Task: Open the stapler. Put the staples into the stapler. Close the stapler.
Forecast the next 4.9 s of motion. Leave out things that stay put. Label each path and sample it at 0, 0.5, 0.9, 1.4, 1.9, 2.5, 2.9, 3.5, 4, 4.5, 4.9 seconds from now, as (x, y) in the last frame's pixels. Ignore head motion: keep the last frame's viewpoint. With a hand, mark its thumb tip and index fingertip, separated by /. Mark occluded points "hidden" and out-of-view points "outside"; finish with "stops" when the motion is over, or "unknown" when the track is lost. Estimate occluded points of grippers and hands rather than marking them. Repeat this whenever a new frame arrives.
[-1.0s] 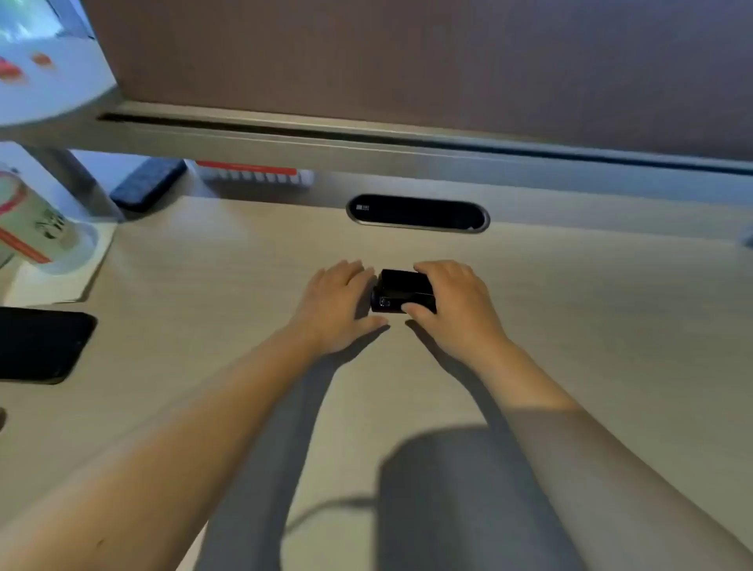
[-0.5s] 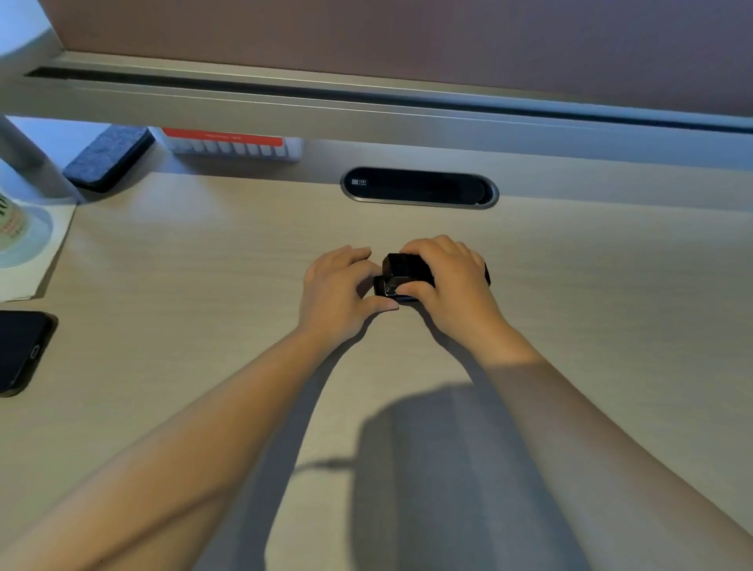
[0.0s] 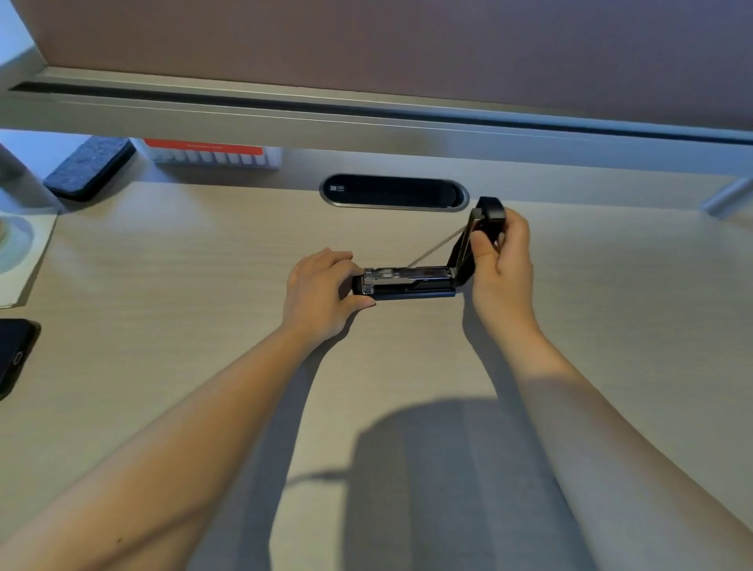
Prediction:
black stapler: (426, 276) (442, 277) (459, 309) (487, 367) (497, 490) outside outside outside (447, 570) outside outside
silver strip of staples: hidden (575, 496) (575, 496) (576, 492) outside outside outside outside hidden hidden hidden
left hand: (372, 298)/(359, 274) (372, 298)/(359, 276) (390, 335)/(371, 316) (416, 391)/(400, 363) (416, 513)/(400, 488) outside/(395, 549) outside/(395, 549) outside/(394, 550) (347, 568)/(338, 512) (355, 570)/(344, 516) outside/(366, 519)
right hand: (477, 231)/(486, 203) (525, 250)/(543, 239) (503, 352)/(551, 305) (551, 484)/(573, 456) outside/(513, 563) outside outside outside outside/(541, 552) outside outside/(420, 550)

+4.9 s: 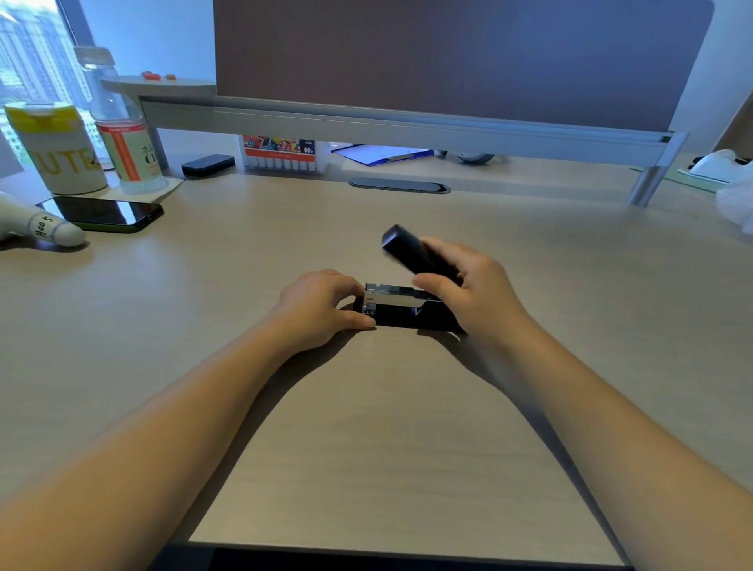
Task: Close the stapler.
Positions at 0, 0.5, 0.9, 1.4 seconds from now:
black stapler: (414, 297) (414, 296) (419, 302) (415, 281)
left hand: (376, 315)/(370, 291) (377, 316)/(378, 231) (375, 323)/(384, 253) (375, 294)/(365, 272)
right hand: (411, 271)/(404, 234) (420, 310)/(430, 265) (436, 325)/(446, 283) (435, 295)/(440, 261)

